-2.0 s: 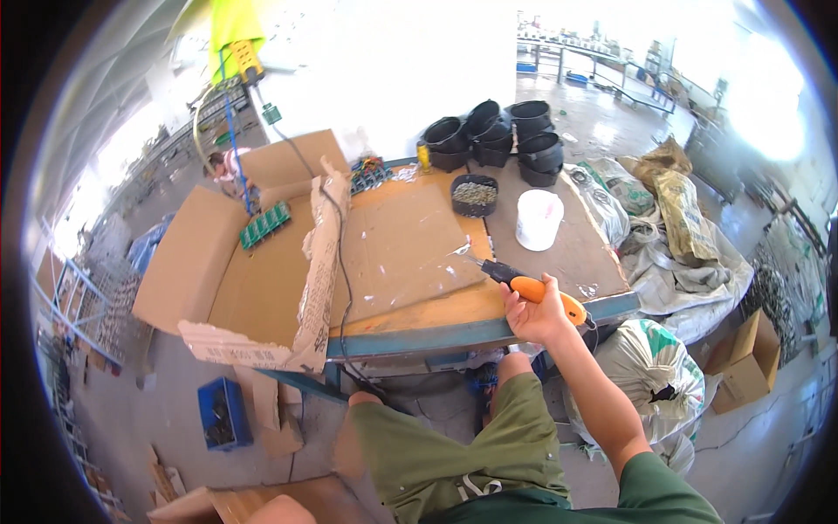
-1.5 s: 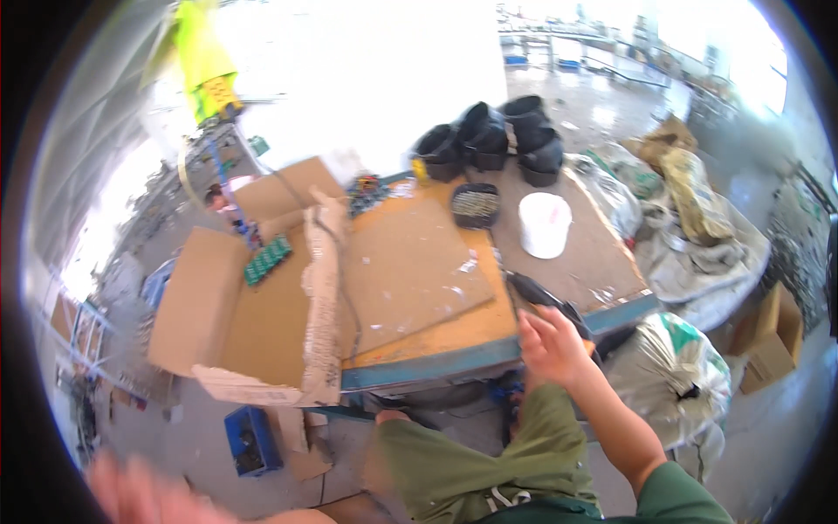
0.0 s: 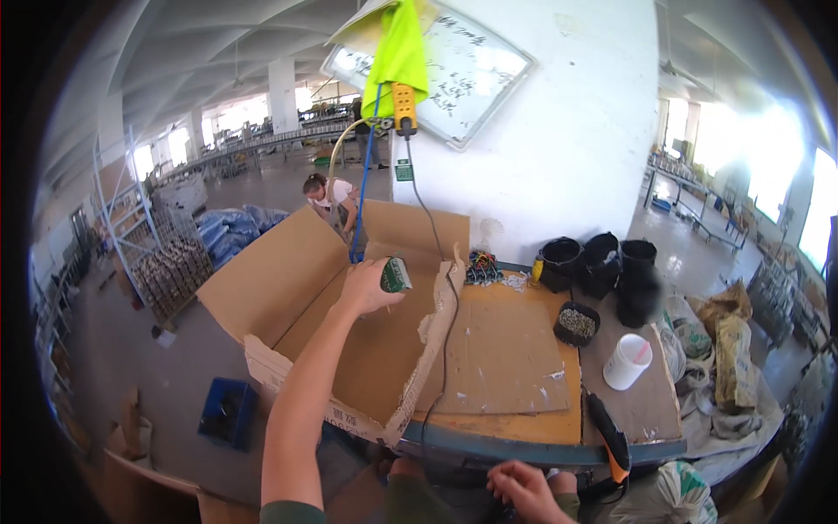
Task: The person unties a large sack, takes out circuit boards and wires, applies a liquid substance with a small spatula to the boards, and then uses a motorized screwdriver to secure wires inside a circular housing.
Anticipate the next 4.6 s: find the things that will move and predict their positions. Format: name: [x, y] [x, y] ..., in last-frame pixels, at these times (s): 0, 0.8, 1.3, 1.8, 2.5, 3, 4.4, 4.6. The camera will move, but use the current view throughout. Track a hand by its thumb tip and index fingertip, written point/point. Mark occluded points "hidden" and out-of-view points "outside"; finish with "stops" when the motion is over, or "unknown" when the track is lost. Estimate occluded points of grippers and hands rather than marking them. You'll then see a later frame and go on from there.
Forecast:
green circuit board panel: [393, 275] [398, 352] [407, 354] [423, 338] [376, 369] [367, 374] stops
small circuit board with colored wires: hidden [456, 340] [462, 339] [477, 345] [551, 454] [551, 478] stops
left hand: [399, 296]/[388, 263] [445, 372]/[449, 324] [443, 361]/[451, 327] [431, 348]/[423, 311] [385, 368]/[380, 330] [541, 449]/[539, 446] [523, 481]/[526, 476] [521, 501]/[526, 500]
right hand: [498, 474]/[491, 478] [446, 347]/[453, 358] [457, 350]/[466, 360] [472, 344]/[469, 351] [572, 427]/[528, 448] [561, 458]/[530, 473] [544, 470]/[529, 470] [538, 473]/[527, 470]

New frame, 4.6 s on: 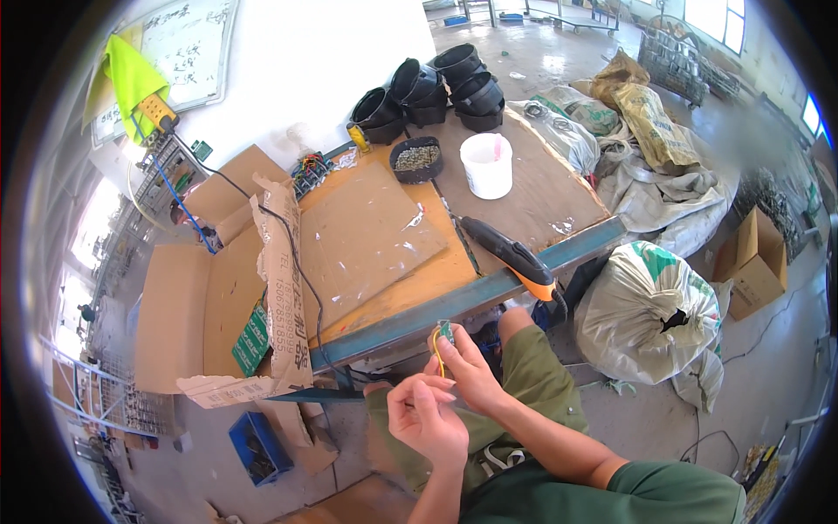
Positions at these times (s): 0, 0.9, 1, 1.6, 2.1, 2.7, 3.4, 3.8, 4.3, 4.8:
small circuit board with colored wires: [445, 343] [435, 369] [427, 353] [426, 197] [460, 174] [481, 184] [495, 191] [500, 194] [500, 192] [481, 176]
white plastic tub: [487, 166] [487, 166] [487, 166] [487, 166] [487, 166] [510, 161] [520, 165] [520, 167] [524, 168] [497, 163]
small pink spatula: [498, 149] [497, 154] [501, 149] [497, 154] [494, 154] [528, 153] [537, 160] [520, 167] [522, 173] [550, 156]
left hand: [419, 386]/[425, 381] [458, 384]/[444, 345] [456, 368]/[440, 328] [461, 196]/[434, 186] [499, 184]/[459, 157] [511, 193]/[484, 156] [513, 194]/[496, 155] [518, 197]/[503, 160] [521, 197]/[506, 158] [506, 187]/[469, 154]
right hand: [442, 339]/[432, 339] [499, 154]/[500, 149] [501, 133]/[502, 131] [498, 139]/[501, 136] [496, 145]/[498, 143] [551, 169]/[548, 159] [550, 170]/[551, 166] [532, 173]/[536, 170] [541, 186]/[540, 180] [577, 169]/[572, 165]

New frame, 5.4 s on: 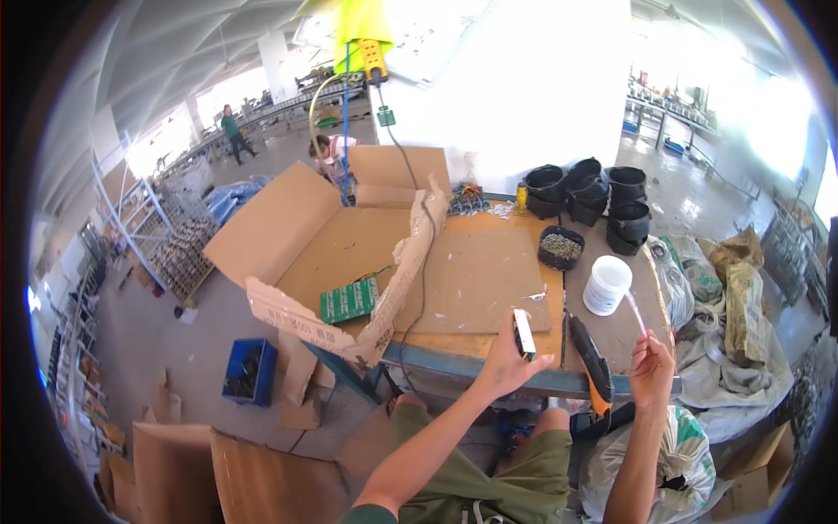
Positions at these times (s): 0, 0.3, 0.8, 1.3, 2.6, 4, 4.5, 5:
small circuit board with colored wires: [524, 334] [488, 365] [459, 389] [471, 400] [476, 403] [485, 405] [497, 388] [526, 378]
small pink spatula: [636, 313] [580, 361] [495, 412] [514, 391] [518, 401] [521, 419] [575, 348] [635, 272]
left hand: [549, 358]/[526, 313] [509, 387]/[497, 339] [475, 408]/[477, 361] [489, 418]/[490, 374] [489, 421]/[495, 380] [490, 424]/[501, 385] [510, 417]/[525, 378] [538, 406]/[553, 372]
right hand: [652, 339]/[648, 331] [601, 373]/[600, 365] [539, 409]/[535, 404] [552, 393]/[550, 386] [550, 409]/[547, 403] [552, 430]/[553, 427] [606, 371]/[608, 370] [648, 269]/[649, 271]

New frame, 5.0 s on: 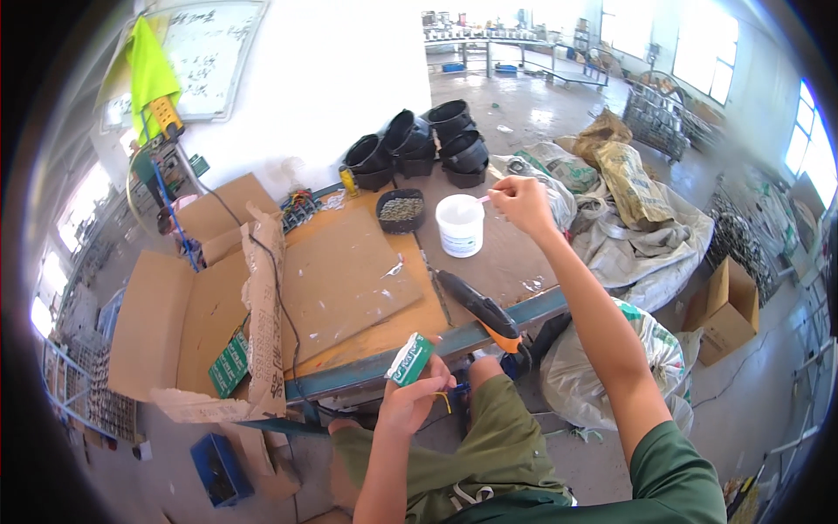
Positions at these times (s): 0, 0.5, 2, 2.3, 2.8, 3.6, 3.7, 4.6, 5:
small circuit board with colored wires: [411, 360] [376, 403] [412, 409] [407, 414] [402, 416] [387, 423] [389, 419] [368, 452] [383, 441]
black circular housing: hidden hidden hidden hidden hidden [668, 318] [666, 305] [413, 317] [426, 308]
left hand: [437, 381]/[436, 340] [403, 422]/[395, 381] [441, 419]/[431, 390] [436, 424]/[425, 395] [428, 426]/[419, 400] [415, 432]/[404, 405] [417, 429]/[407, 402] [395, 458]/[381, 433] [411, 446]/[398, 420]
right hand: [491, 192]/[494, 193] [660, 336]/[657, 339] [614, 363]/[623, 355] [631, 352]/[637, 348] [635, 346]/[641, 341] [665, 330]/[686, 312] [657, 323]/[679, 307] [421, 306]/[417, 286] [410, 299]/[399, 304]

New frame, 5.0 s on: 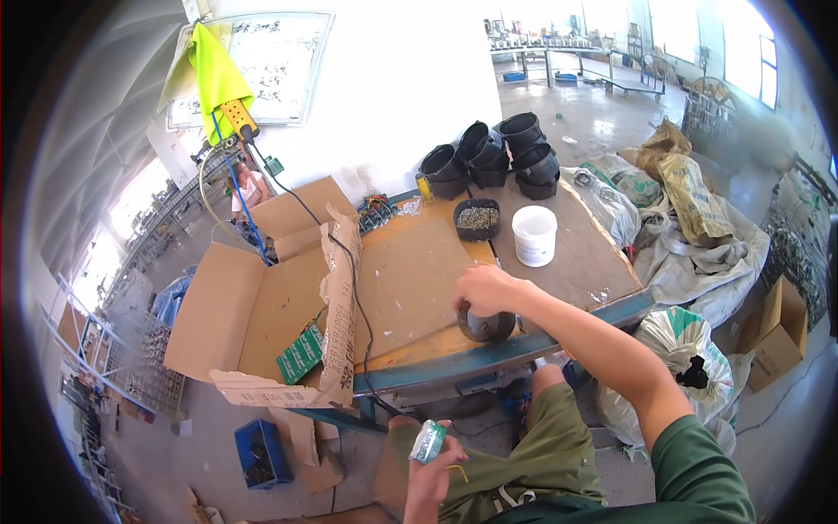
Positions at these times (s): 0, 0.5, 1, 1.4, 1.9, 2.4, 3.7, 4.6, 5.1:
small circuit board with colored wires: [428, 443] [428, 446] [447, 414] [507, 413] [537, 366] [458, 307] [433, 325] [445, 317] [444, 319]
black circular housing: [486, 318] [443, 325] [443, 325] [443, 325] [443, 325] [437, 329] [435, 329] [442, 324] [445, 325]
left hand: [455, 451]/[446, 424] [456, 454]/[447, 428] [492, 443]/[463, 379] [503, 453]/[518, 402] [467, 435]/[448, 371] [461, 359]/[404, 311] [463, 341]/[400, 311] [436, 344]/[387, 322] [462, 224]/[461, 225]
right hand: [471, 308]/[460, 312] [477, 304]/[478, 295] [477, 384]/[456, 399] [495, 404]/[476, 414] [527, 359]/[519, 370] [480, 293]/[479, 287] [455, 325]/[454, 317] [463, 322]/[458, 290] [524, 299]/[517, 293]

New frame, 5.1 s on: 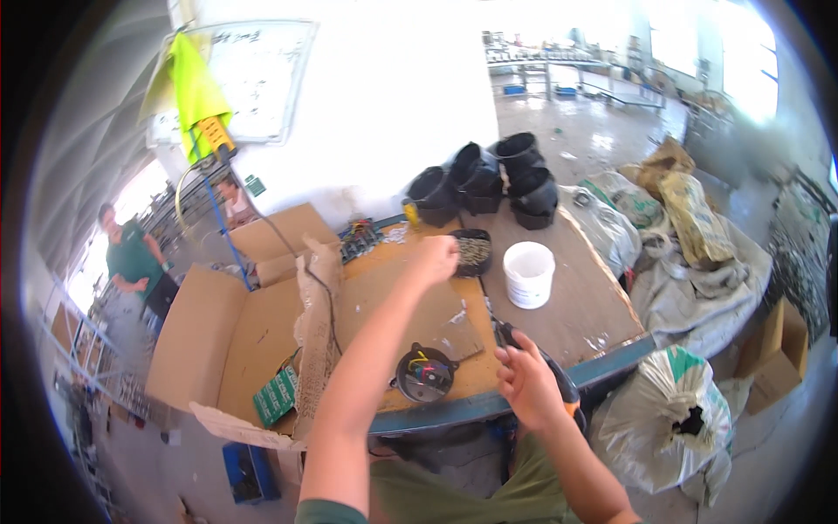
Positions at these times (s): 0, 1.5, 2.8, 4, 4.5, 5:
black and orange electric screwdriver: [550, 373] [551, 360] [544, 498] [542, 490] [546, 474] [488, 403]
small screw: hidden [399, 482] [476, 467] [476, 462] [452, 462] hidden
left hand: [450, 256]/[449, 256] [388, 481]/[399, 480] [459, 462]/[470, 468] [459, 461]/[470, 462] [432, 455]/[450, 459] [402, 366]/[399, 356]
right hand: [514, 351]/[507, 339] [552, 322]/[526, 315] [510, 478]/[545, 416] [551, 468]/[564, 418] [558, 467]/[567, 418] [472, 396]/[497, 358]

